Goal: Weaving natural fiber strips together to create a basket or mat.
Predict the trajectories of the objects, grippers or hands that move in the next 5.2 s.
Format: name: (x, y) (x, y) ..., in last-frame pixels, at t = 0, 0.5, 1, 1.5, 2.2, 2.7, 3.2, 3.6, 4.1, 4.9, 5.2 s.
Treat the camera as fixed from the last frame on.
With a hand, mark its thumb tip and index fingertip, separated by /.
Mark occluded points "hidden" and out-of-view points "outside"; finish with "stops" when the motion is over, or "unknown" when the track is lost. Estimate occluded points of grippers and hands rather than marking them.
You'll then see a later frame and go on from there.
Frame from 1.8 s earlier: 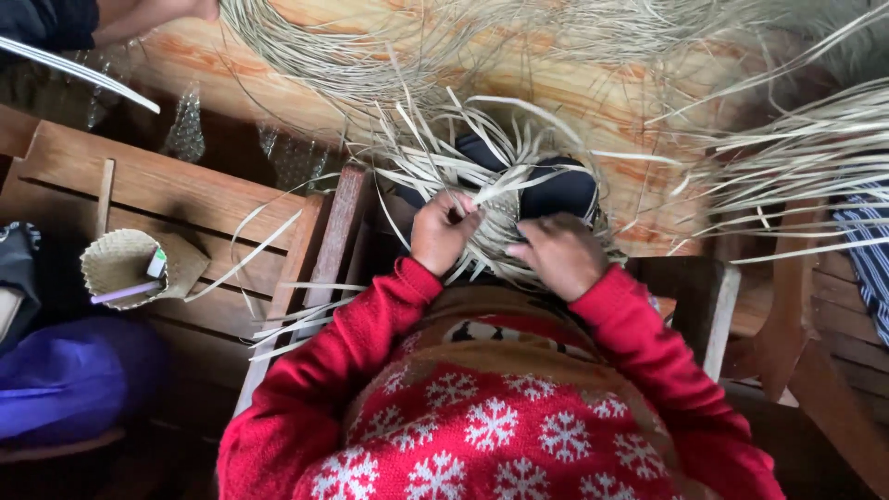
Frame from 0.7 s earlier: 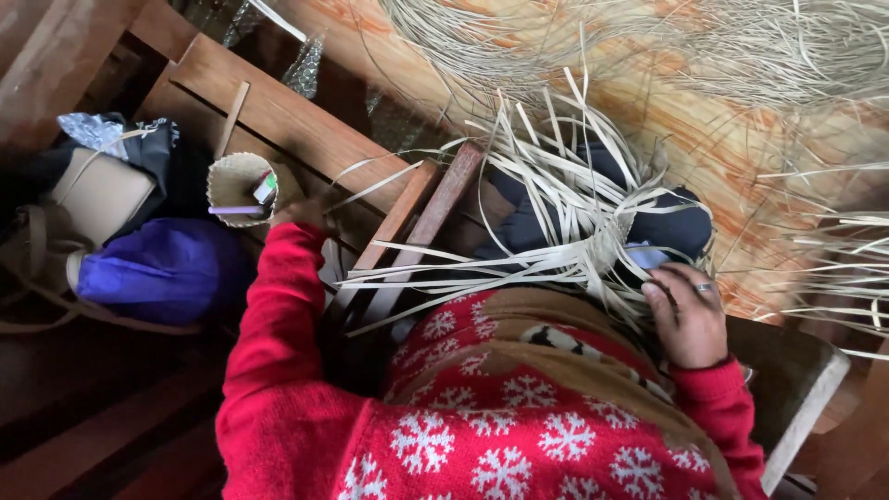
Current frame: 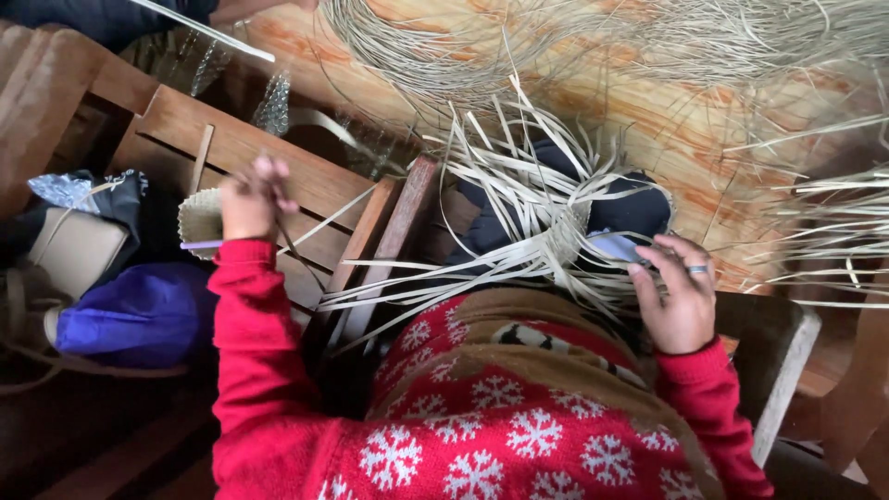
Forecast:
long pale fiber strip: (297, 256) (419, 239) (508, 223) (462, 192) (436, 191) (477, 236) (524, 226) (446, 243) (457, 203) (450, 224) (457, 231)
long pale fiber strip: hidden hidden hidden hidden hidden (479, 246) (461, 211) (443, 178) (470, 211) (384, 306) (367, 308)
left hand: (270, 164)/(284, 177) (579, 269)/(555, 275) (469, 200)/(469, 183) (434, 116)/(446, 113) (352, 93)/(363, 90) (325, 103)/(335, 95) (487, 171)/(491, 153) (569, 260)/(566, 263) (571, 262)/(557, 269) (549, 267)/(573, 261) (559, 273)/(567, 272)
right hand: (631, 263)/(636, 251) (578, 274)/(570, 253) (624, 247)/(619, 247) (561, 317)/(547, 309) (587, 333)/(576, 333) (617, 358)/(606, 357) (596, 263)/(591, 258) (582, 264)/(588, 272) (580, 280)/(575, 283) (566, 273)/(578, 259) (573, 267)/(575, 264)

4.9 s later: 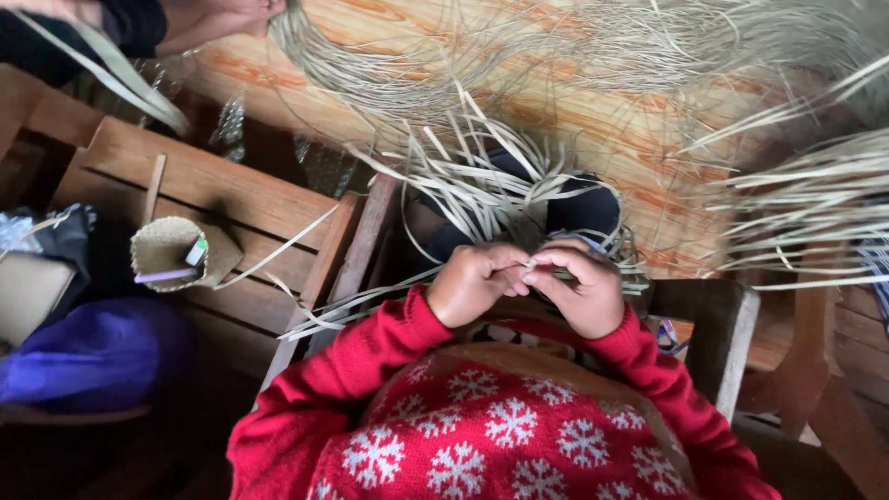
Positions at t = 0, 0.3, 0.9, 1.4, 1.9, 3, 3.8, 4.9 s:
partly woven fiber basket: (528, 219) (528, 219) (528, 219) (528, 219) (528, 219) (528, 219) (528, 219) (517, 245)
long pale fiber strip: (410, 236) (418, 243) (421, 247) (424, 245) (455, 188) (440, 218) (432, 223) (479, 180)
long pale fiber strip: (340, 322) (328, 325) (211, 222) (221, 307) stops
left hand: (511, 270)/(532, 262) (520, 274)/(528, 273) (262, 224)/(265, 219) (422, 255)/(433, 263) (421, 176)/(429, 174) (406, 145)/(420, 146) (356, 130)/(372, 135) (492, 233)/(500, 232)
right hand: (527, 274)/(537, 259) (533, 267)/(534, 264) (550, 259)/(548, 263) (553, 263)/(550, 267) (617, 224)/(620, 219) (504, 287)/(495, 288) (527, 268)/(511, 274) (518, 223)/(518, 222)

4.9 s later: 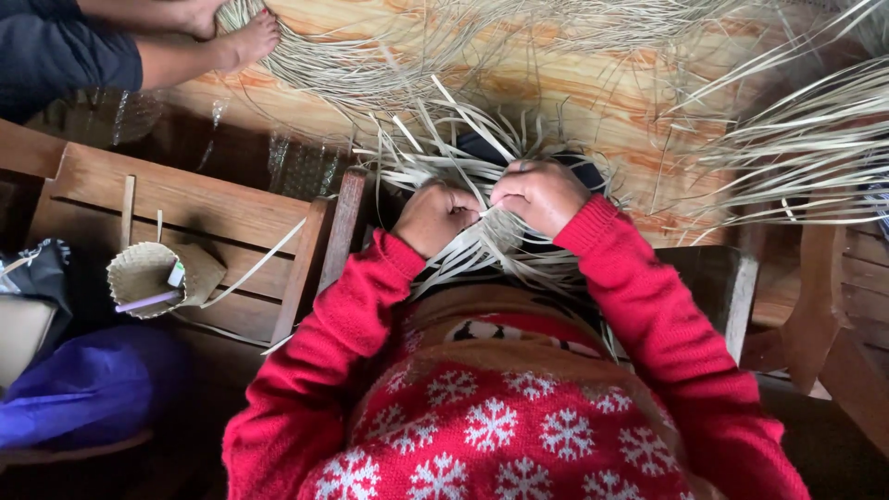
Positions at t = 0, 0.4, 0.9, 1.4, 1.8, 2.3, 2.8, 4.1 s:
long pale fiber strip: (456, 164) (454, 161) (439, 150) (476, 196) (452, 159) (453, 160) (471, 184) hidden
left hand: (475, 218)/(482, 216) (481, 211)/(484, 208) (477, 221)/(478, 208) (470, 203)/(468, 194) (476, 208)/(478, 208) stops
right hand: (499, 205)/(500, 204) (497, 201)/(497, 200) (506, 202)/(503, 199) (495, 200)/(494, 200) (503, 200)/(505, 198) (501, 206)/(501, 204) (500, 205)/(501, 201) (490, 238)/(498, 232)

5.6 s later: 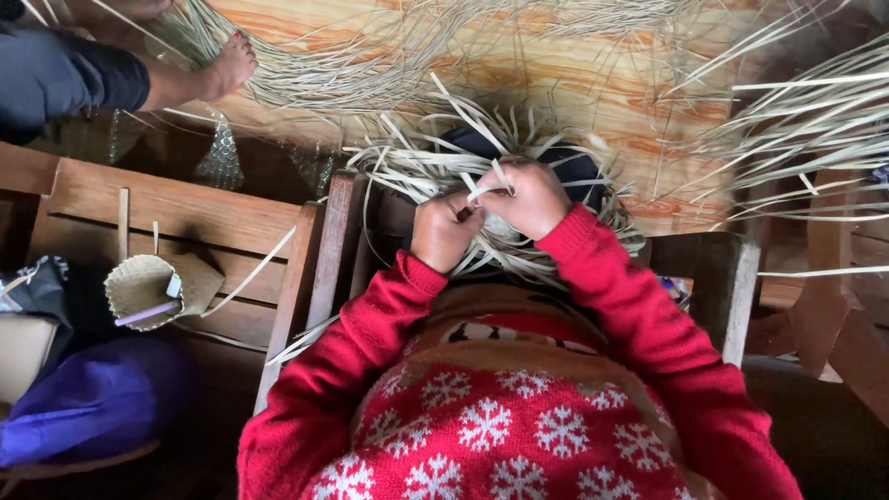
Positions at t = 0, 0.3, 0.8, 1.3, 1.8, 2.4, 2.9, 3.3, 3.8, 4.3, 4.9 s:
left hand: (481, 214)/(478, 215) (475, 213)/(480, 202) (469, 215)/(479, 200) (475, 213)/(476, 204) (490, 215)/(487, 205) (473, 205)/(476, 207) (481, 215)/(481, 212) (492, 210)/(487, 219) (496, 212)/(487, 207) (502, 211)/(502, 207) (493, 206)/(490, 209)
right hand: (484, 203)/(484, 195) (501, 227)/(503, 215) (492, 236)/(498, 213) (501, 224)/(512, 213) (500, 209)/(505, 207) (511, 235)/(520, 232) (743, 219)/(649, 150) (540, 190)/(558, 150) (498, 198)/(495, 198) (502, 184)/(506, 188) (476, 219)/(475, 211)

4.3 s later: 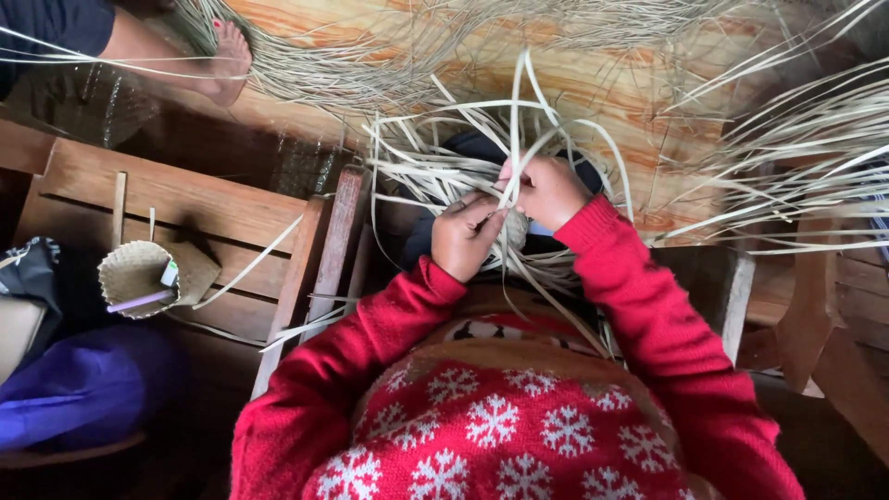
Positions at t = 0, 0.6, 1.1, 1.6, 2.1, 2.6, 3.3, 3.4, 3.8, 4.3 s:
partly woven fiber basket: (511, 226) (504, 232) (514, 218) (515, 222) (498, 229) (498, 239) (497, 239) (493, 239) (492, 233) (497, 232)
left hand: (507, 212)/(507, 207) (497, 206)/(494, 210) (472, 234)/(464, 240) (505, 220)/(485, 203) (483, 219)/(476, 228) (484, 230)/(488, 221) (488, 230)/(493, 221) (486, 227)/(492, 218) (483, 223)/(490, 216) (485, 218)/(491, 210)
right hand: (507, 185)/(511, 189) (482, 218)/(481, 210) (402, 332)/(392, 317) (544, 198)/(528, 190) (512, 226)/(504, 221) (478, 206)/(477, 199) (480, 204)/(481, 203) (484, 210)/(487, 214) (505, 233)/(501, 232) (503, 230)/(503, 217)

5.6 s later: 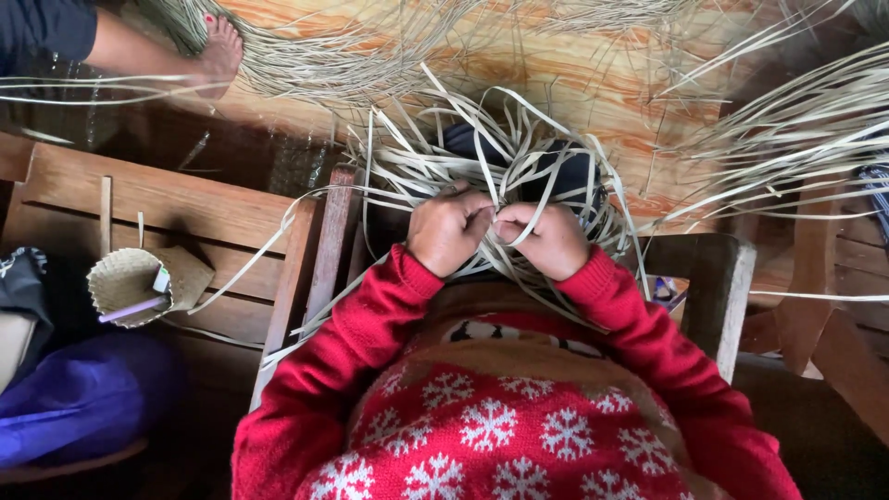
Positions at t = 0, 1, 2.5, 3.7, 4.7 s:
left hand: (489, 212)/(491, 210) (487, 210)/(484, 206) (468, 210)/(471, 205) (495, 231)/(480, 239) (481, 220)/(487, 222)
right hand: (502, 226)/(500, 228) (508, 217)/(509, 217) (510, 227)/(491, 202) (453, 190)/(453, 189) (503, 199)/(503, 190)

